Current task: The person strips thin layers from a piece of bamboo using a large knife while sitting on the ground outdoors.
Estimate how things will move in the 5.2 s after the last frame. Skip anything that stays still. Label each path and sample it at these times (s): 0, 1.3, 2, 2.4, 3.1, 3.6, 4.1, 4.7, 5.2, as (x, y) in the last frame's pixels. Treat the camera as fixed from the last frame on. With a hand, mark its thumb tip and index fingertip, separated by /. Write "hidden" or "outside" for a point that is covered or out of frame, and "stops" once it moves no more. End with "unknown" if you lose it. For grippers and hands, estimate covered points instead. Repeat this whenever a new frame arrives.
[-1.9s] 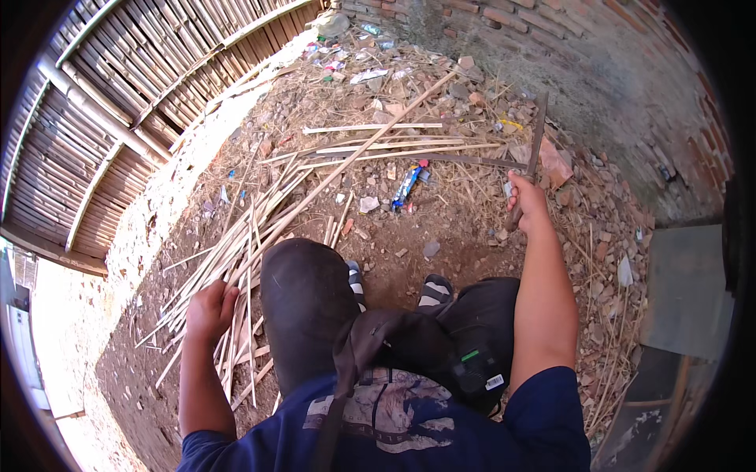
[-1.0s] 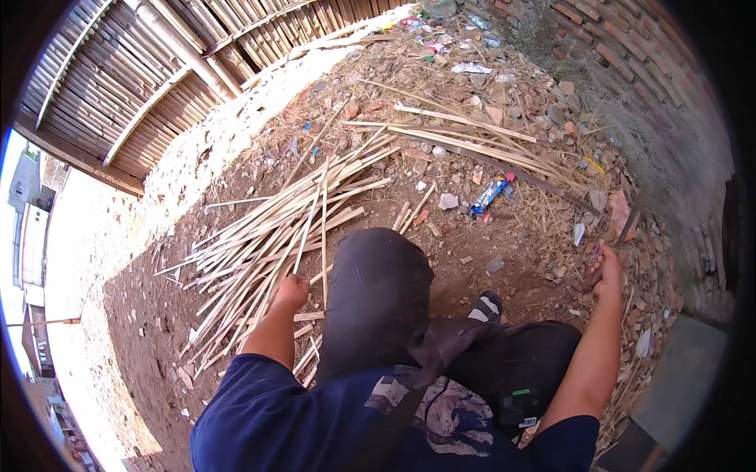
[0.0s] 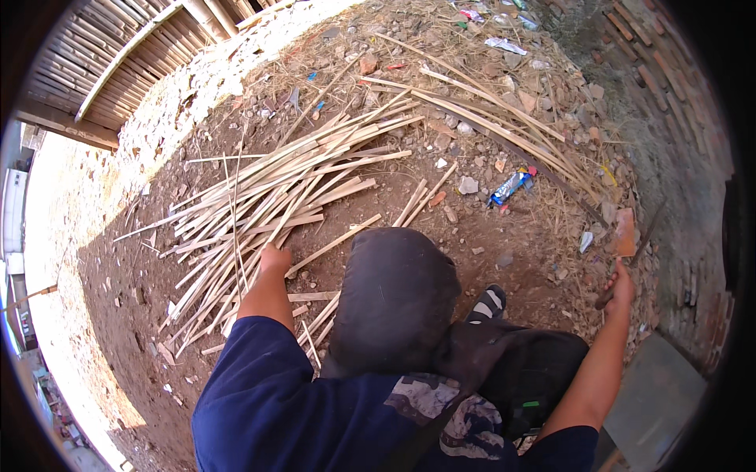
large knife with wooden handle: (635, 257) (627, 257) (634, 218) (650, 229) (653, 245) (647, 229) (501, 247) (527, 219) (542, 217)
wide flat bamboo strip: hidden (324, 188) (484, 167) (554, 264) (515, 273) (482, 208) (492, 238) (487, 224) (481, 218)
left hand: (286, 249)/(268, 244) (307, 203)/(306, 194) (490, 179)/(492, 180) (550, 270)/(536, 260) (330, 322)/(310, 296) (336, 322)/(328, 320) (358, 330)/(344, 342) (358, 331)/(343, 343) (344, 324)/(333, 340)
right hand: (619, 257)/(616, 271) (610, 259)/(607, 268) (608, 242)/(603, 243) (612, 262)/(605, 251) (623, 254)/(618, 248) (621, 254)/(608, 259) (526, 288)/(532, 264) (545, 273)/(548, 259) (559, 271)/(565, 257)

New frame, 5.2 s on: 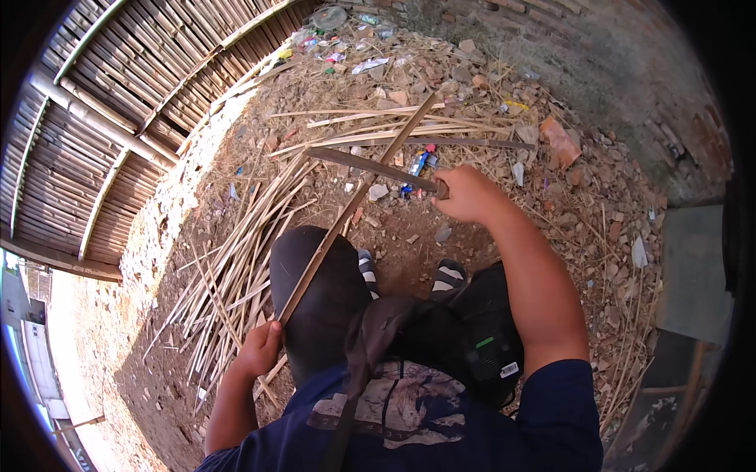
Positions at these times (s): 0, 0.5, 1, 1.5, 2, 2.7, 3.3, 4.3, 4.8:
large knife with wooden handle: (387, 172) (370, 209) (367, 221) (366, 215) (377, 208) (459, 124) (397, 176) (430, 139) (361, 203)
wide flat bamboo strip: (353, 204) (359, 211) (363, 218) (364, 217) (364, 217) (370, 205) (368, 207) (365, 205) (353, 220)
right hand: (437, 203)/(442, 189) (430, 222)/(428, 207) (428, 228)/(424, 206) (425, 227)/(422, 203) (434, 220)/(435, 207) (462, 178)/(470, 175) (427, 224)/(434, 217) (446, 199)/(453, 197) (411, 244)/(418, 234)

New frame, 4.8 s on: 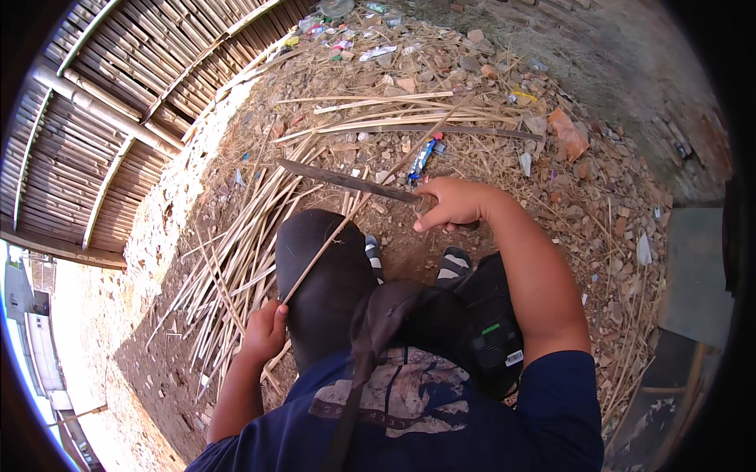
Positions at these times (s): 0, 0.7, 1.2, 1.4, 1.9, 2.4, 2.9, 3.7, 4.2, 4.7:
large knife with wooden handle: (369, 186) (453, 113) (467, 100) (477, 103) (400, 152) (366, 200) (441, 122) (369, 187) (371, 199) (361, 206)
wide flat bamboo strip: (360, 204) (353, 173) (349, 175) (352, 173) (353, 174) (358, 183) (357, 181) (356, 186) (360, 192) (354, 194)
right hand: (419, 228)/(426, 218) (463, 170)/(468, 171) (475, 161)/(478, 162) (482, 155)/(483, 158) (429, 199)/(434, 199) (407, 238)/(412, 230) (455, 178)/(458, 174) (413, 235)/(418, 226) (428, 215)/(430, 195) (426, 209)/(426, 195)

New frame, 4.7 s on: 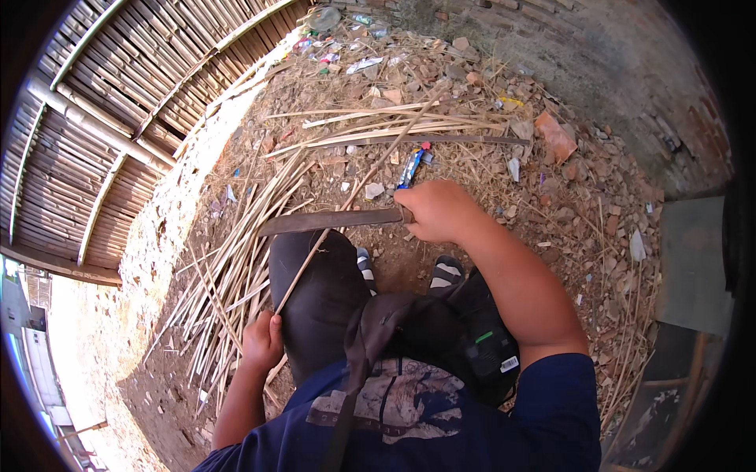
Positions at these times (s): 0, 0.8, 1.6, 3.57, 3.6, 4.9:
large knife with wooden handle: (352, 218) (358, 199) (381, 158) (361, 201) (360, 203) (395, 141)
wide flat bamboo strip: (345, 206) (348, 207) (356, 203) (358, 193) (358, 193) (352, 189)
left hand: (277, 315)/(274, 327) (270, 312)/(269, 330) (278, 306)/(277, 323) stops
right hand: (417, 220)/(416, 205) (420, 212)/(418, 198) (427, 200)/(430, 186) (420, 200)/(422, 188) (420, 201)/(421, 188) (442, 183)/(445, 173)

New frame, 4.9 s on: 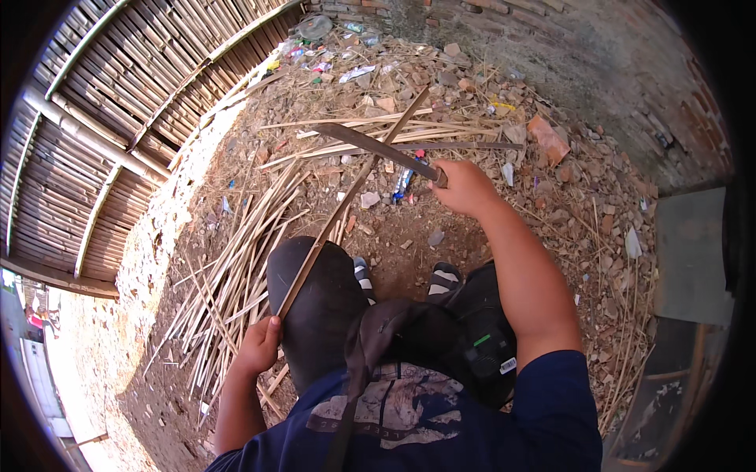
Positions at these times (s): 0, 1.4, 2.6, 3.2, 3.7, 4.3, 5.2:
large knife with wooden handle: (387, 152) (362, 205) (376, 169) (357, 215) (358, 220) (373, 182) (369, 174)
wide flat bamboo strip: (346, 202) (356, 211) (356, 207) (351, 213) (354, 219) (355, 210) (345, 201)
right hand: (435, 193)/(437, 182) (421, 209)/(424, 197) (427, 204)/(432, 194) (416, 224)/(415, 210) (411, 229)/(414, 216) (417, 213)/(420, 199) (410, 206)/(418, 193)

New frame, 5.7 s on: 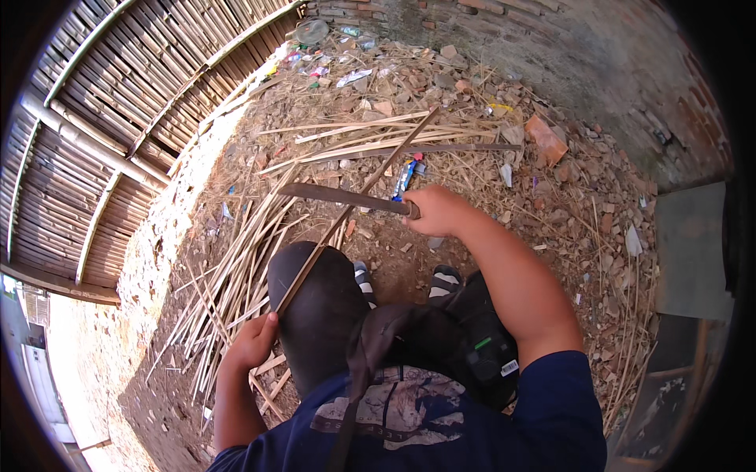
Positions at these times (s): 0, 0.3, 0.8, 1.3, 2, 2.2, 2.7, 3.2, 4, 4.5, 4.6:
large knife with wooden handle: (360, 201) (401, 139) (387, 172) (390, 164) (375, 190) (362, 219) (360, 213) (378, 180) (370, 183) (385, 182) (382, 188)
wide flat bamboo strip: (350, 209) (346, 206) (365, 217) (360, 211) (350, 205) (352, 208) (357, 209) (349, 208) (351, 199) (355, 208) (354, 206)
left hand: (273, 314)/(274, 337) (273, 315)/(275, 336) (279, 321)/(279, 339) (277, 320)/(279, 341) (279, 316)/(278, 334) (284, 323)/(279, 336) stops
right hand: (405, 224)/(413, 212) (425, 188)/(432, 177) (433, 206)/(436, 190) (432, 205)/(435, 187) (422, 216)/(423, 202) (411, 226)/(414, 214) (413, 227)/(417, 214) (427, 207)/(433, 193) (417, 212)/(425, 199) (431, 210)/(437, 198) (428, 213)/(434, 201)

